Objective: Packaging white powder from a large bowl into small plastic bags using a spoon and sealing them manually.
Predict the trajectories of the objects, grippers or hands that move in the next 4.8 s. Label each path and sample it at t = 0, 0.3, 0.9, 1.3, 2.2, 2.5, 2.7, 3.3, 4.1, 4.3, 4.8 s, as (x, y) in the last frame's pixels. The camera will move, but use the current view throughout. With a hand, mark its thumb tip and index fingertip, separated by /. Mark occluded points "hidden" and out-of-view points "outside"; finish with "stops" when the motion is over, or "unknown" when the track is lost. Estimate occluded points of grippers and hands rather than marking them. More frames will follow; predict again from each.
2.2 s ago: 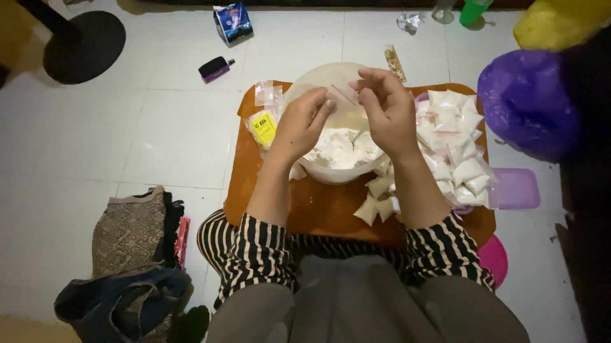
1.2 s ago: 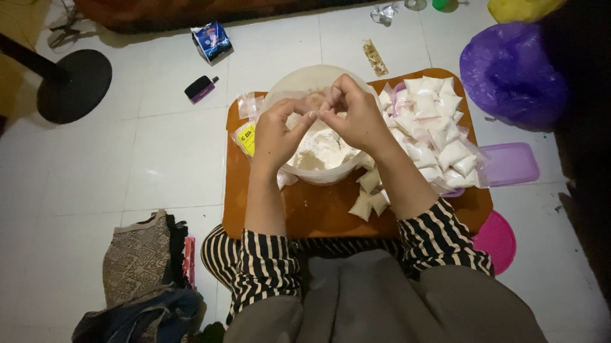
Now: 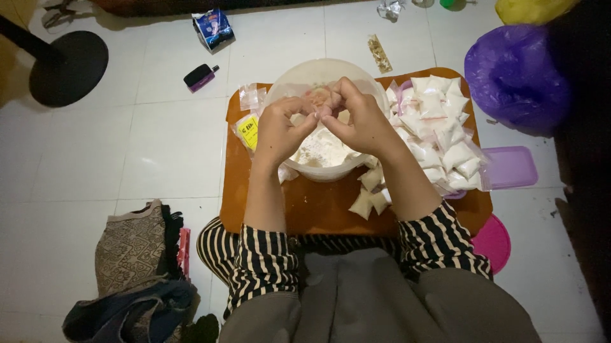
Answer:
left hand: (317, 116)/(316, 117) (322, 114)/(319, 116) (320, 117)/(318, 118) (320, 113)/(315, 116) (315, 113)/(306, 104) (318, 116)/(316, 112) (326, 119)/(322, 118) (317, 118)/(315, 121) (332, 133)/(305, 95) (331, 130)/(314, 96) (324, 122)/(313, 107)
right hand: (323, 117)/(334, 107) (324, 119)/(332, 111) (323, 116)/(332, 107) (324, 119)/(334, 109) (332, 108)/(345, 94) (329, 112)/(343, 98) (323, 121)/(336, 103) (331, 108)/(339, 100) (332, 108)/(320, 118) (331, 105)/(316, 117) (327, 102)/(313, 113)

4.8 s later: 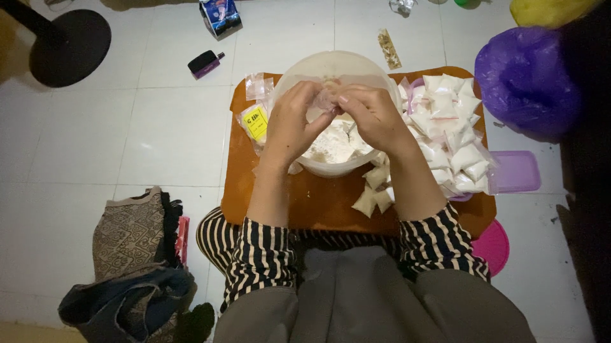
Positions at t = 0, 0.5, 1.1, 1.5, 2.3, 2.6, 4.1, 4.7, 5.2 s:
small clear zip bag: (326, 98) (315, 92) (317, 92) (319, 92) (326, 97) (326, 100) (311, 89) (311, 90) (316, 92)
metal spoon: (351, 129) (353, 125) (351, 114) (383, 88) (397, 64) (375, 73) (382, 74) (335, 106) (380, 68)
left hand: (336, 114)/(325, 98) (327, 98)/(317, 88) (328, 99)/(318, 88) (333, 100)/(319, 92) (340, 111)/(321, 99) (340, 110)/(320, 99) (319, 92)/(308, 83) (323, 95)/(312, 88) (327, 98)/(313, 89)
right hand: (341, 94)/(326, 104) (354, 120)/(356, 97) (357, 95)/(354, 88) (414, 65)/(413, 51) (446, 28)/(450, 19) (412, 46)/(409, 36) (412, 54)/(402, 59) (340, 82)/(343, 99) (421, 39)/(412, 42)

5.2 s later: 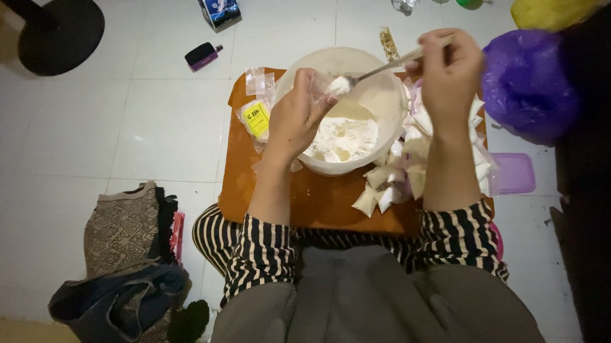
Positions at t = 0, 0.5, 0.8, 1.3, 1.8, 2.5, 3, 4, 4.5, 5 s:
metal spoon: (388, 66) (400, 54) (361, 85) (384, 72) (361, 99) (348, 108) (408, 65) (365, 97) (392, 71) (338, 122)
left hand: (335, 95)/(319, 85) (345, 104)/(324, 94) (342, 99)/(321, 93) (337, 93)/(323, 83) (337, 102)/(329, 89) (338, 105)/(325, 91) (340, 105)/(321, 93) (337, 97)/(321, 94) (337, 100)/(323, 94) (332, 98)/(321, 89)
right hand: (432, 38)/(422, 40) (451, 15)/(438, 23) (379, 70)/(373, 82) (450, 83)/(430, 86) (373, 80)/(367, 87) (358, 86)/(355, 95) (464, 39)/(453, 42) (392, 94)/(384, 96) (433, 53)/(424, 53) (344, 111)/(345, 110)

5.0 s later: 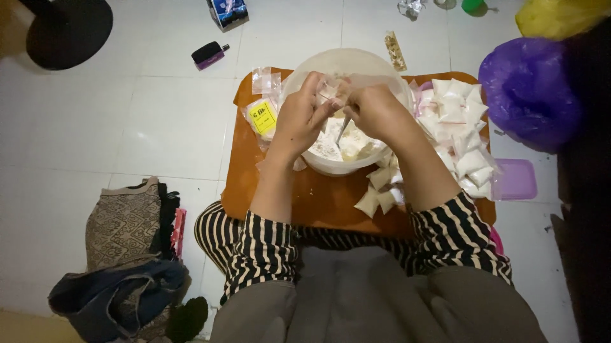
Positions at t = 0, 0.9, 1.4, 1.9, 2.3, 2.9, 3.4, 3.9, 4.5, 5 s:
small clear zip bag: (329, 92) (331, 93) (338, 99) (334, 96) (328, 87) (314, 89) (318, 89) (327, 91) (336, 100) (337, 97)
metal spoon: (345, 124) (403, 73) (421, 65) (369, 95) (398, 73) (364, 89) (352, 100) (410, 68) (412, 61) (369, 89)
left hand: (341, 99)/(330, 90) (347, 102)/(327, 97) (354, 110)/(329, 98) (351, 104)/(333, 94) (338, 91)/(325, 90) (318, 91)/(320, 83) (330, 93)/(321, 86) (341, 96)/(328, 91) (351, 108)/(333, 97) (349, 104)/(334, 95)
right hand: (351, 112)/(351, 112) (450, 51)/(440, 54) (482, 33)/(469, 38) (386, 87)/(383, 86) (458, 93)/(449, 85) (381, 72)/(376, 74) (369, 77)/(362, 86) (460, 41)/(450, 44) (468, 23)/(455, 32) (390, 72)/(386, 75)

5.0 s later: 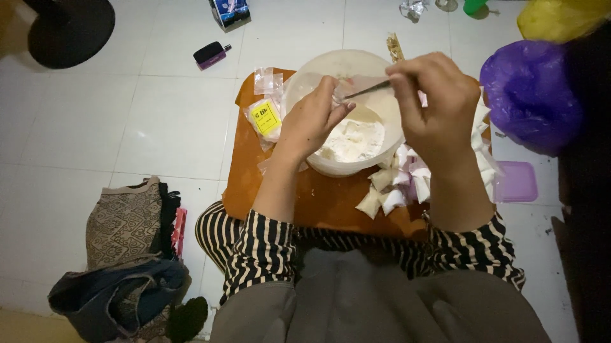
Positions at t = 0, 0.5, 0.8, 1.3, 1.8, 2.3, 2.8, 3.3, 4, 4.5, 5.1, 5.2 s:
small clear zip bag: (339, 96) (329, 88) (324, 91) (309, 86) (311, 87) (338, 93) (339, 96) (333, 94) (307, 90) (313, 94) (329, 95) (331, 94)
metal spoon: (372, 89) (386, 79) (405, 67) (351, 112) (367, 98) (426, 63) (385, 79) (379, 96) (359, 100) (358, 110) (417, 67) (421, 66)
left hand: (351, 103)/(336, 95) (340, 90)/(335, 84) (333, 88)/(331, 90) (311, 85)/(317, 80) (320, 89)/(320, 81) (350, 103)/(334, 97) (354, 105)/(336, 93) (350, 98)/(335, 89) (318, 89)/(321, 82) (328, 92)/(318, 83) (345, 98)/(330, 92) (346, 99)/(330, 90)
right hand: (394, 71)/(389, 74) (434, 101)/(430, 91) (462, 77)/(455, 73) (356, 93)/(357, 92) (392, 72)/(383, 77) (498, 32)/(484, 40) (425, 52)/(416, 58) (416, 109)/(412, 110) (372, 78)/(367, 79) (364, 89)/(365, 91) (472, 38)/(458, 43) (480, 36)/(466, 40)

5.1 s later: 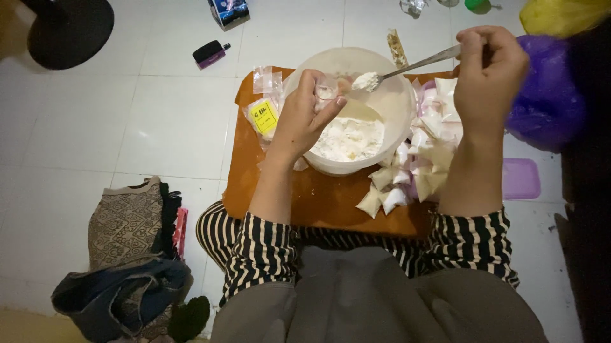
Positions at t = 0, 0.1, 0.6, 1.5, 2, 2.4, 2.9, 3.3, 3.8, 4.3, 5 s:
small clear zip bag: (327, 93) (328, 93) (331, 92) (337, 95) (331, 93) (328, 90) (326, 89) (329, 92) (345, 94) stops
metal spoon: (415, 65) (419, 63) (421, 62) (404, 55) (366, 96) (417, 82) (363, 124) (360, 131) stops
left hand: (343, 96)/(327, 91) (344, 98)/(328, 89) (347, 99)/(329, 90) (351, 104)/(333, 91) (348, 97)/(334, 90) (342, 92)/(328, 87) (341, 92)/(324, 82) (345, 105)/(325, 82) (331, 89)/(335, 87) (337, 91)/(335, 92) (332, 88)/(334, 92)
right hand: (471, 34)/(457, 39) (479, 32)/(465, 36) (474, 35)/(461, 39) (474, 14)/(462, 19) (395, 97)/(389, 100) (450, 63)/(438, 61) (373, 109)/(370, 100) (336, 93)/(339, 91) (360, 87)/(357, 88) (354, 97)/(354, 96) (355, 96)/(358, 81)

